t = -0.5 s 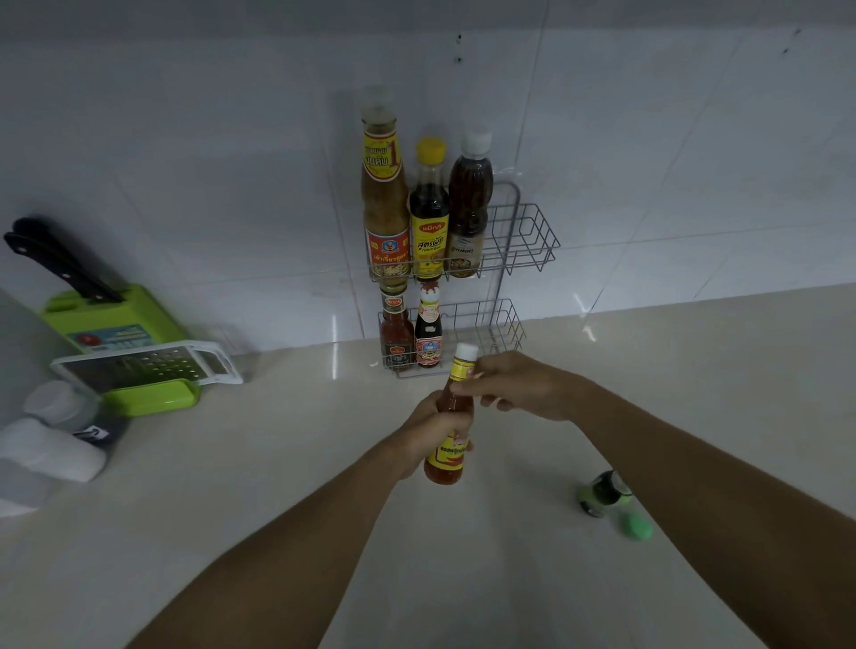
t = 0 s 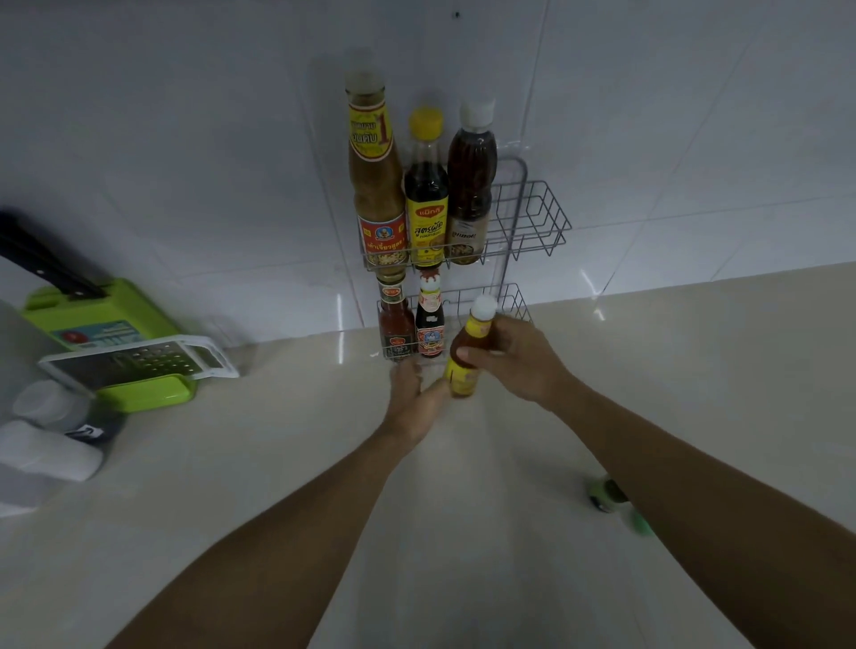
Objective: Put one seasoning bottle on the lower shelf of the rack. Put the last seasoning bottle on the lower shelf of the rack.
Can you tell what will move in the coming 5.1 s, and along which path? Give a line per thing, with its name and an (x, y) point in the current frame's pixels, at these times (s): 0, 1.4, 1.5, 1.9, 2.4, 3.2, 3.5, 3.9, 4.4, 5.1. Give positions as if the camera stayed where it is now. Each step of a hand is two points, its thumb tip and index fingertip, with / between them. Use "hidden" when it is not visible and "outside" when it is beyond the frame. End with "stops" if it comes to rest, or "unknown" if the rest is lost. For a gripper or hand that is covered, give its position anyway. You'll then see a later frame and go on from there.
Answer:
small orange sauce bottle with yellow label and white cap: (469, 351) (459, 314) stops
small dark seasoning bottle with green label: (607, 494) (607, 494) (607, 494) (607, 494) (621, 487) (477, 378) (443, 391) (450, 404) (431, 396) (423, 393)
green bottle cap: (641, 523) (641, 523) (641, 523) (641, 523) (648, 526) (526, 418) (457, 357) hidden hidden (428, 349)
left hand: (456, 384)/(437, 360) (412, 360)/(379, 336) (410, 364)/(385, 350) (535, 474)/(531, 419) (638, 511)/(631, 476) (497, 402)/(494, 367) (470, 415)/(465, 382) (475, 431)/(472, 396) (461, 426)/(456, 390) (454, 427)/(448, 391)
right hand: (458, 356)/(463, 339) (456, 315)/(468, 291) (474, 312)/(484, 293) (636, 372)/(616, 371) (631, 539)/(630, 512) (473, 344)/(510, 356) (429, 373)/(468, 369) (425, 363)/(472, 379) (405, 341)/(438, 345) (410, 347)/(412, 357)

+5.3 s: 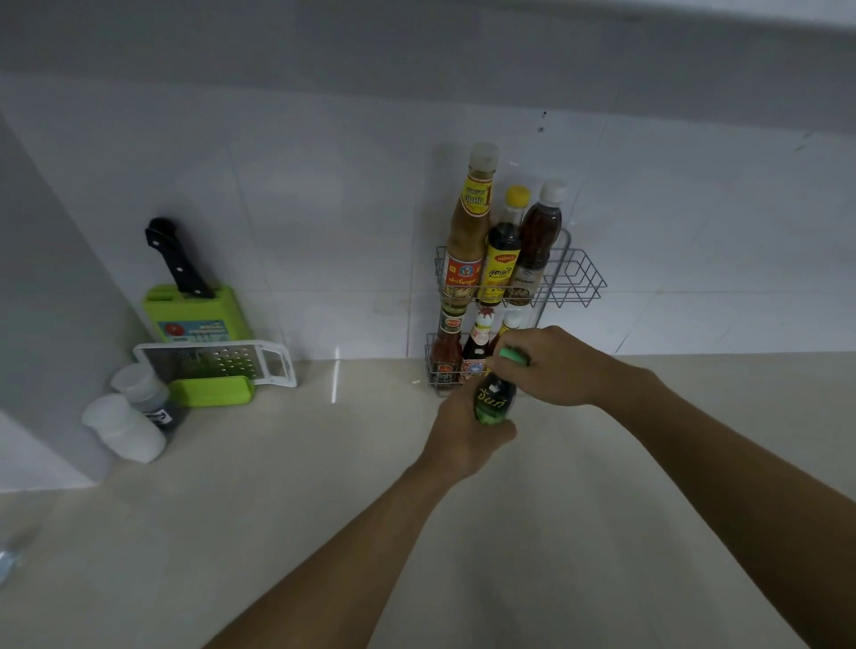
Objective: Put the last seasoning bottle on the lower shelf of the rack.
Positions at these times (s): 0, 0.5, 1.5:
small dark seasoning bottle with green label: (496, 393) (508, 404) (524, 359)
green bottle cap: (514, 357) (521, 378) (530, 341)
left hand: (512, 427)/(509, 387) (516, 430)/(501, 398) (455, 396)/(434, 359)
right hand: (489, 359)/(497, 365) (489, 400)/(488, 395) (518, 356)/(526, 345)

